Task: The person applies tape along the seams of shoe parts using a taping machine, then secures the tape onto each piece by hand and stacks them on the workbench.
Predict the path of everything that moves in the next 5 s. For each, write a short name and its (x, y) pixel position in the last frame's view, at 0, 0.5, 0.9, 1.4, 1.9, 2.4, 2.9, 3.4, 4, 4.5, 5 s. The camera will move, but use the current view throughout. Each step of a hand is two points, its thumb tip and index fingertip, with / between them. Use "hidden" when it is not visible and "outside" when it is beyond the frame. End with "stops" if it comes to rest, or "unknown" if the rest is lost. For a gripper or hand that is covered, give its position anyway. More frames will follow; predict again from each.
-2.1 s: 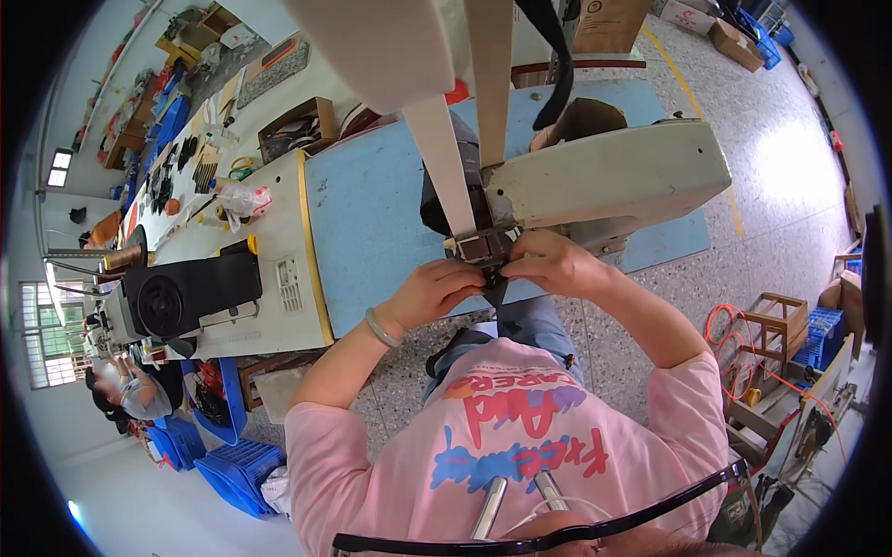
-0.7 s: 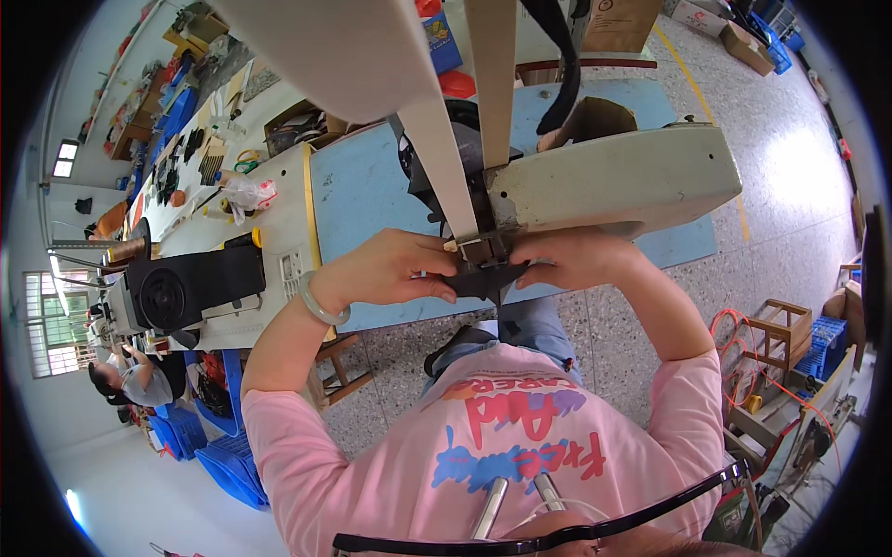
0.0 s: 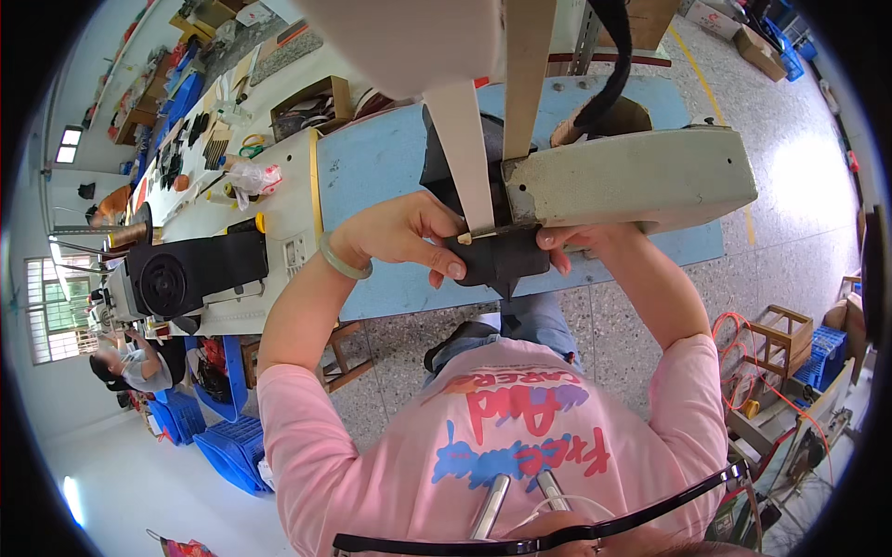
dark grey shoe upper piece: (499, 259) (501, 253) (459, 225) (457, 207) (457, 199) (457, 199) hidden hidden hidden hidden hidden
dark grey shoe upper piece: hidden hidden hidden (498, 278) (505, 281) (504, 280) (496, 274) (488, 269) (504, 261) (499, 259) (498, 253)
left hand: (461, 276)/(451, 274) (456, 268)/(445, 269) (448, 226)/(456, 232) (440, 200)/(454, 208) (497, 290)/(496, 273) (479, 282)/(477, 266) (462, 273)/(459, 259) (462, 282)/(455, 266) (463, 269)/(452, 266) (467, 267)/(461, 263) (460, 258)/(449, 268)
right hand: (542, 237)/(518, 219) (560, 179)/(539, 166) (562, 156)/(544, 144) (553, 161)/(543, 149) (527, 278)/(525, 265) (535, 275)/(533, 262) (535, 267)/(535, 259) (528, 259)/(536, 236) (535, 236)/(531, 229) (536, 251)/(520, 183) (560, 177)/(545, 172)

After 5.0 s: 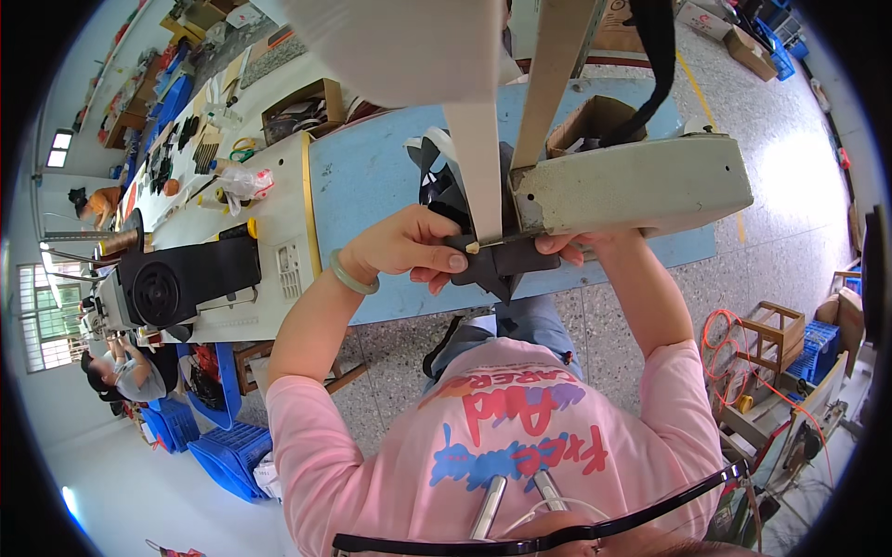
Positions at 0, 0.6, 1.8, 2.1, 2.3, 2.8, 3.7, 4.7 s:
dark grey shoe upper piece: (502, 259) (482, 249) (453, 204) (453, 204) (453, 204) hidden hidden hidden
dark grey shoe upper piece: hidden hidden (504, 278) (505, 283) (506, 283) (501, 277) (498, 264) (499, 257)
left hand: (463, 264)/(451, 274) (458, 239)/(449, 256) (488, 288)/(494, 273) (484, 286)/(493, 280) (481, 281)/(484, 274) (470, 287)/(467, 273) (458, 273)/(459, 257) (466, 270)/(448, 269)
right hand: (562, 182)/(546, 178) (575, 159)/(559, 160) (524, 286)/(520, 267) (528, 276)/(527, 263) (533, 268)/(531, 265) (537, 275)/(531, 263) (541, 240)/(540, 236) (543, 246)/(510, 201)

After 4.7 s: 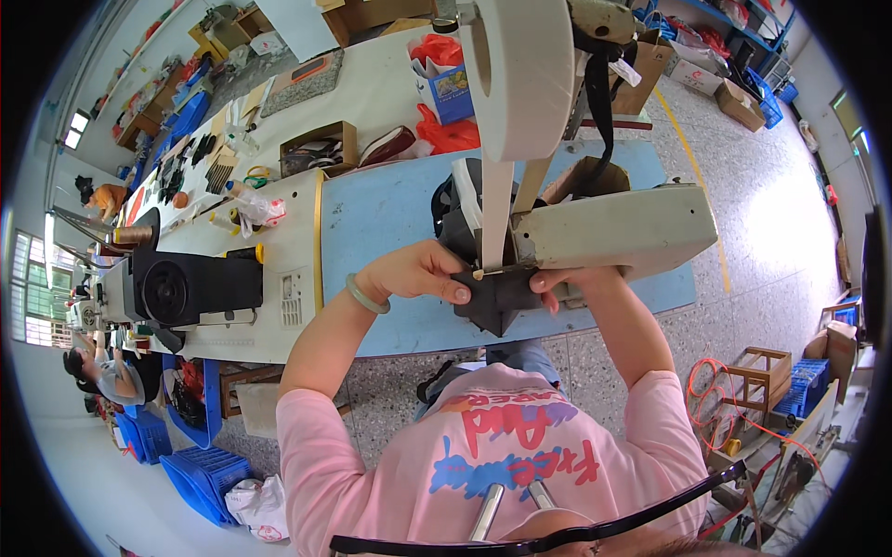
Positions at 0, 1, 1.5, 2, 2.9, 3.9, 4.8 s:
dark grey shoe upper piece: (495, 297) (466, 258) (462, 249) (462, 249) (462, 249) hidden hidden
dark grey shoe upper piece: hidden (494, 317) (494, 316) (499, 324) (496, 323) (489, 306) (496, 295)
left hand: (466, 303)/(450, 302) (454, 249)/(460, 266) (475, 323)/(475, 300) (484, 326)/(487, 312) (474, 328)/(472, 314) (462, 319)/(459, 303) (464, 284)/(462, 296)
right hand: (534, 286)/(507, 247) (544, 235)/(535, 213) (513, 332)/(507, 312) (526, 325)/(512, 321) (524, 328)/(512, 317) (523, 311)/(526, 283) (535, 266)/(529, 244)

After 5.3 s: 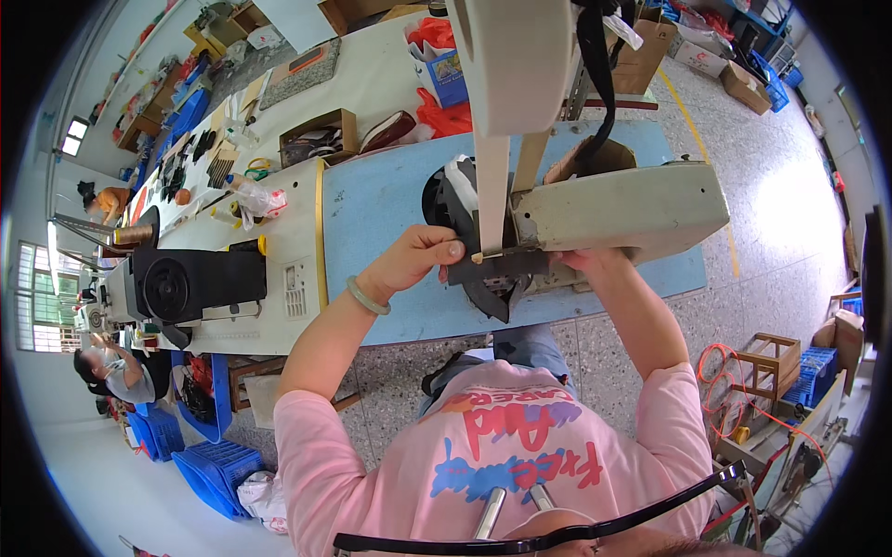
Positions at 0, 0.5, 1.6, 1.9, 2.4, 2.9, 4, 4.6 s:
dark grey shoe upper piece: (495, 265) (464, 234) (456, 241) hidden hidden hidden hidden hidden
dark grey shoe upper piece: hidden (491, 299) (504, 307) (498, 304) (495, 299) (497, 291) (463, 246) (458, 245)
left hand: (463, 253)/(459, 270) (433, 241)/(444, 245) (485, 319)/(479, 306) (481, 311)/(473, 294) (465, 304)/(449, 293) (466, 305)/(456, 307) (453, 237)/(453, 256) (493, 316)/(494, 307)
right hand: (566, 203)/(539, 203) (571, 217)/(565, 206) (532, 308)/(531, 299) (527, 304)/(526, 285) (531, 302)/(532, 281) (527, 278)/(520, 258) (564, 209)/(548, 199) (520, 307)/(513, 297)

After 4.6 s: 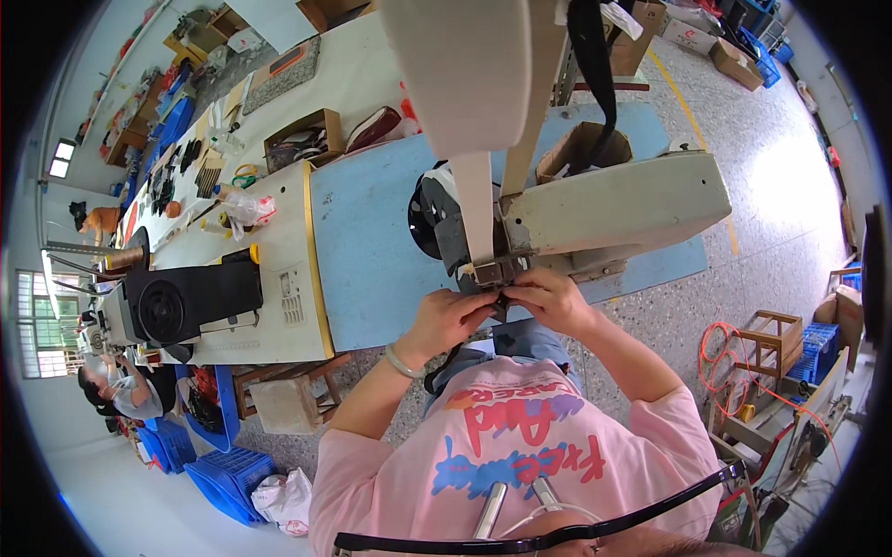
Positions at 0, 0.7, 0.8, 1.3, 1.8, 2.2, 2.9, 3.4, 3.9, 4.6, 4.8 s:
dark grey shoe upper piece: (499, 305) (495, 302) (495, 300) (495, 297) (497, 298) (493, 289) (493, 285) (481, 270) (457, 245) stops
dark grey shoe upper piece: hidden hidden hidden hidden hidden hidden hidden hidden (490, 298) (499, 307) (503, 313)
left hand: (491, 313)/(492, 304) (474, 312)/(466, 294) (472, 303)/(464, 286) (469, 304)/(462, 295) (457, 311)/(455, 300) (459, 299)/(455, 292) (453, 289)/(447, 295) (450, 267)/(451, 277) (438, 240)/(455, 246) (487, 310)/(487, 300) (485, 313)/(486, 305)
right hand: (518, 302)/(510, 293) (528, 309)/(530, 296) (528, 307)/(530, 292) (525, 299)/(517, 281) (533, 304)/(530, 288) (532, 282)/(518, 252) (537, 267)/(519, 236) (576, 184)/(532, 195) (564, 214)/(541, 205) (519, 299)/(512, 292) (524, 304)/(521, 297)

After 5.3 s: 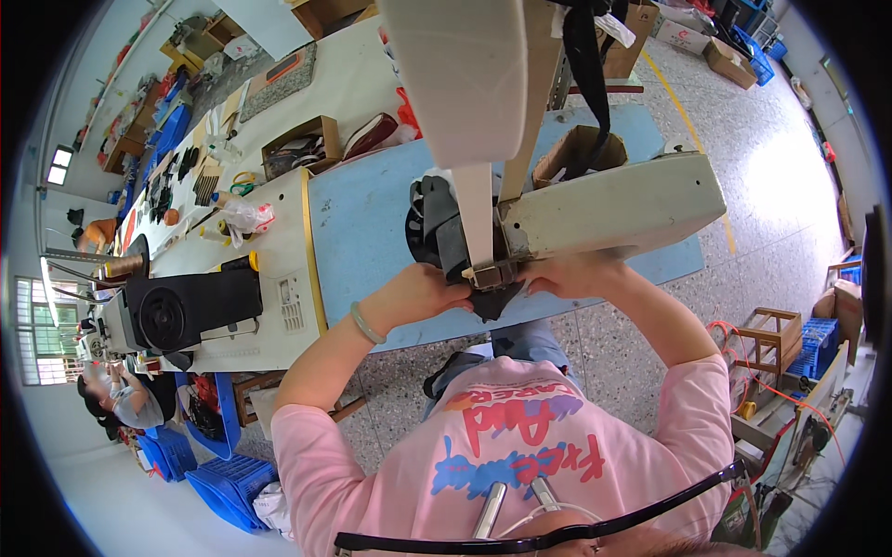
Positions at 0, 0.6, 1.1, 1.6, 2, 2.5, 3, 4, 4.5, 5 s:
dark grey shoe upper piece: (492, 301) (494, 305) (495, 310) (495, 302) (493, 291) (483, 282) (454, 249) (451, 243) hidden hidden
left hand: (457, 315)/(464, 297) (462, 317)/(447, 308) (455, 319)/(449, 315) (458, 308)/(445, 312) (448, 284)/(442, 303) (444, 267)/(437, 289) (432, 238)/(436, 263) (489, 322)/(483, 316) (469, 305)/(459, 288) (462, 318)/(450, 301)
right hand: (533, 294)/(523, 278) (529, 297)/(526, 284) (532, 291)/(525, 280) (525, 280)/(524, 271) (534, 249)/(522, 239) (549, 227)/(521, 217) (569, 191)/(539, 198) (521, 311)/(517, 307) (526, 299)/(522, 284) (528, 305)/(530, 289)

